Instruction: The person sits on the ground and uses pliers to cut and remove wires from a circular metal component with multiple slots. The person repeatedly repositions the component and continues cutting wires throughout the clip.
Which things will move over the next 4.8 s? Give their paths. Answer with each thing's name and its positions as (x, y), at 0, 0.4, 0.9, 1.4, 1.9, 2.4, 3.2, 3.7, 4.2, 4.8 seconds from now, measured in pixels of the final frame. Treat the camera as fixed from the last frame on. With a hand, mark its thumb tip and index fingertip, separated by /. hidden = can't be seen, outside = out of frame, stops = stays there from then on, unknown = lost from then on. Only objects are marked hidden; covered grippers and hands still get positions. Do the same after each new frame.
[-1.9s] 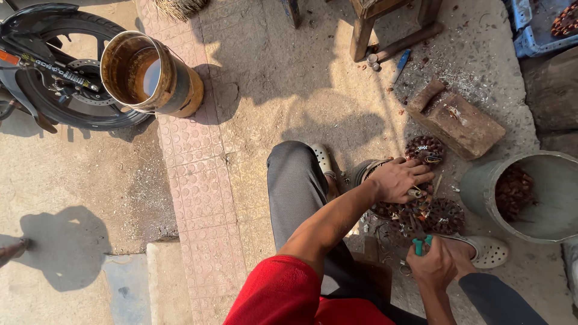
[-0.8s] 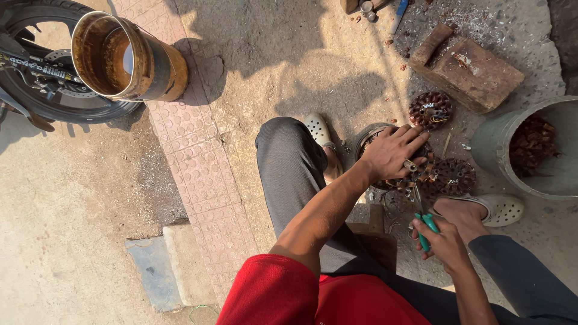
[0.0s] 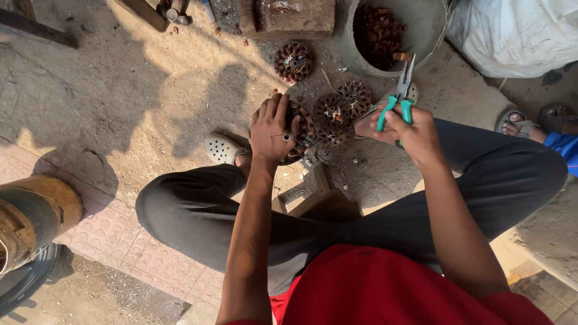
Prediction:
teal-handled pliers: (400, 96) (383, 110) (352, 140) (348, 134) (343, 136) (340, 135) (340, 150) (345, 142) (377, 95) (385, 92)
left hand: (296, 118)/(285, 94) (300, 113)/(284, 89) (305, 112)/(286, 88) (307, 111)/(288, 86) (309, 112)/(291, 88) (311, 114)/(292, 90) (309, 113)/(291, 89) (304, 111)/(292, 90) stops
right hand: (386, 113)/(379, 107) (371, 121)/(366, 114) (356, 152)/(352, 139) (356, 143)/(349, 126) (348, 140)/(341, 128) (348, 136)/(339, 124) (341, 148)/(337, 163) (357, 167)/(350, 154) (372, 120)/(357, 108) (375, 114)/(380, 80)

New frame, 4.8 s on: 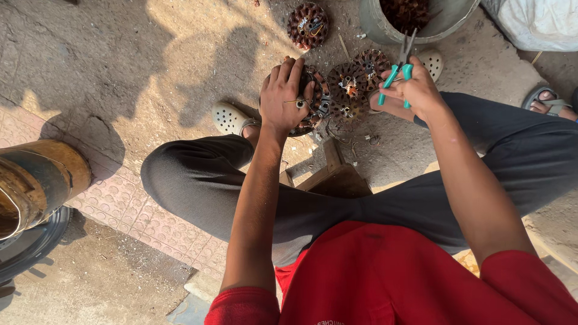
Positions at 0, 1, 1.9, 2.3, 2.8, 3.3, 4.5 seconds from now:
teal-handled pliers: (402, 66) (359, 87) (358, 81) (364, 75) (367, 76) (363, 77) (367, 102)
left hand: (310, 84)/(299, 58) (314, 91)/(295, 56) (319, 83)/(304, 50) (320, 77)/(301, 39) (321, 91)/(313, 47) (323, 86)/(312, 47) (321, 81)/(310, 49)
right hand: (389, 90)/(398, 52) (364, 92)/(369, 83) (361, 95)/(351, 67) (369, 96)/(364, 87) (383, 88)/(375, 61) (370, 68)/(373, 60) (367, 105)/(361, 124)

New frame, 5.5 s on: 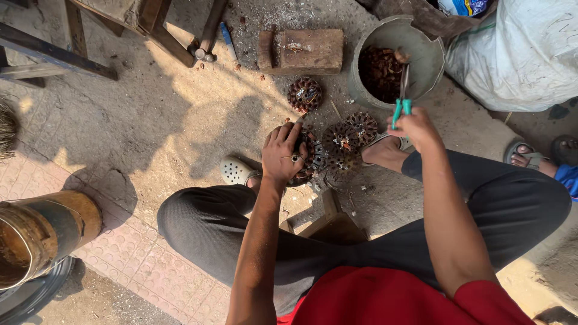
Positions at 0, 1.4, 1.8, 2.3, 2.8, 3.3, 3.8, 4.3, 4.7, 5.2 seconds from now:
teal-handled pliers: (403, 100) (336, 194) (335, 194) (331, 191) (328, 197) (336, 194) (335, 192) (331, 193) (344, 187) (383, 145)
right hand: (392, 119)/(386, 111) (338, 207)/(346, 207) (338, 206)/(343, 203) (337, 201)/(336, 194) (328, 213)/(318, 209) (339, 210)/(331, 206) (339, 201)/(338, 183) (329, 199)/(328, 199) (341, 198)/(328, 188) (373, 155)/(374, 149)

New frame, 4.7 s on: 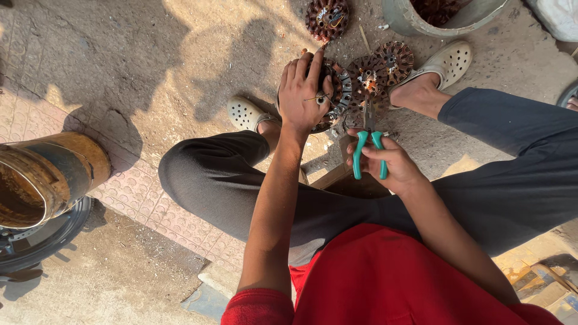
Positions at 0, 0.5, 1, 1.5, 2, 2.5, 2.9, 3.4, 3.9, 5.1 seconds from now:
teal-handled pliers: (368, 133) (419, 82) (370, 116) (364, 139) (359, 136) (357, 133) (350, 137) (357, 135) (364, 130) (371, 138)
slotted motor stator with shaft: (322, 94) (318, 92) (319, 89) (316, 97) (317, 97) (319, 96) (320, 97) (320, 97) (328, 90) (333, 88)
left hand: (325, 78)/(316, 49) (321, 77)/(310, 43) (329, 70)/(314, 46) (332, 86)/(314, 54) (332, 83)/(315, 55) (337, 84)/(320, 54) (338, 85)/(321, 56) (327, 83)/(319, 55) (343, 76)/(324, 49) (352, 75)/(331, 51)
right hand: (364, 146)/(349, 133) (405, 95)/(407, 88) (367, 130)/(363, 126) (373, 153)/(369, 132) (365, 148)/(363, 130) (363, 142)/(360, 128) (347, 143)/(353, 136) (358, 137)/(365, 125) (353, 139)/(356, 141) (370, 157)/(366, 154)

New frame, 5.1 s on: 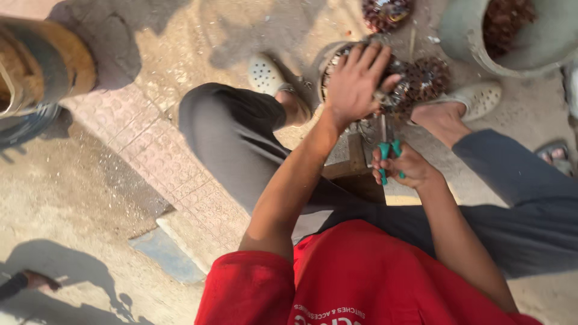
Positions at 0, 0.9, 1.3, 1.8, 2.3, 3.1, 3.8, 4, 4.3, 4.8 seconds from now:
teal-handled pliers: (387, 144) (440, 89) (408, 101) (457, 95) (507, 99) (569, 62) (415, 127) (372, 150) (367, 152) (375, 141)
slotted motor stator with shaft: (372, 83) (380, 67) (367, 72) (364, 68) (362, 77) (354, 83) (359, 83) stops
left hand: (398, 78)/(385, 44) (415, 53)/(408, 8) (401, 57)/(393, 20) (398, 50)/(386, 11) (394, 61)/(375, 23) (370, 69)/(365, 40) (375, 72)/(378, 33) (377, 79)/(389, 55) (378, 79)/(387, 55) (384, 70)/(379, 45)
right hand: (380, 162)/(376, 158) (400, 107)/(403, 102) (393, 101)/(395, 97) (446, 72)/(447, 68) (515, 94)/(507, 89) (545, 69)/(553, 56) (405, 156)/(401, 125) (374, 170)/(366, 149) (367, 168)/(365, 155) (372, 148)/(378, 134)

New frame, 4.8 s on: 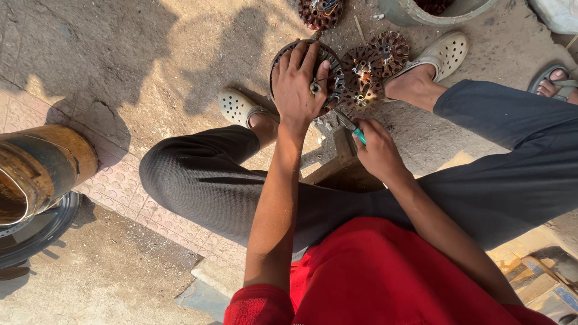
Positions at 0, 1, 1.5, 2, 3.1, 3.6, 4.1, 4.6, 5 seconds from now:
teal-handled pliers: (353, 129) (354, 123) (357, 125) (424, 57) (374, 100) (367, 94) (365, 86) (370, 99) (370, 81)
slotted motor stator with shaft: (313, 83) (313, 79) (317, 78) (310, 76) (315, 69) (315, 70) (319, 66) (316, 70) (313, 69)
left hand: (327, 61)/(316, 41) (317, 61)/(316, 38) (321, 60)/(317, 39) (317, 56)/(311, 36) (323, 55)/(297, 23) (322, 57)/(296, 25) (324, 52)/(299, 22) (321, 58)/(298, 25) (317, 55)/(294, 22)
right hand: (352, 136)/(354, 122) (363, 136)/(370, 126) (353, 140)/(349, 135) (406, 94)/(397, 60) (377, 119)/(375, 99) (384, 111)/(397, 110) (382, 93)/(379, 81) (376, 124)/(366, 120) (390, 80)/(385, 69)

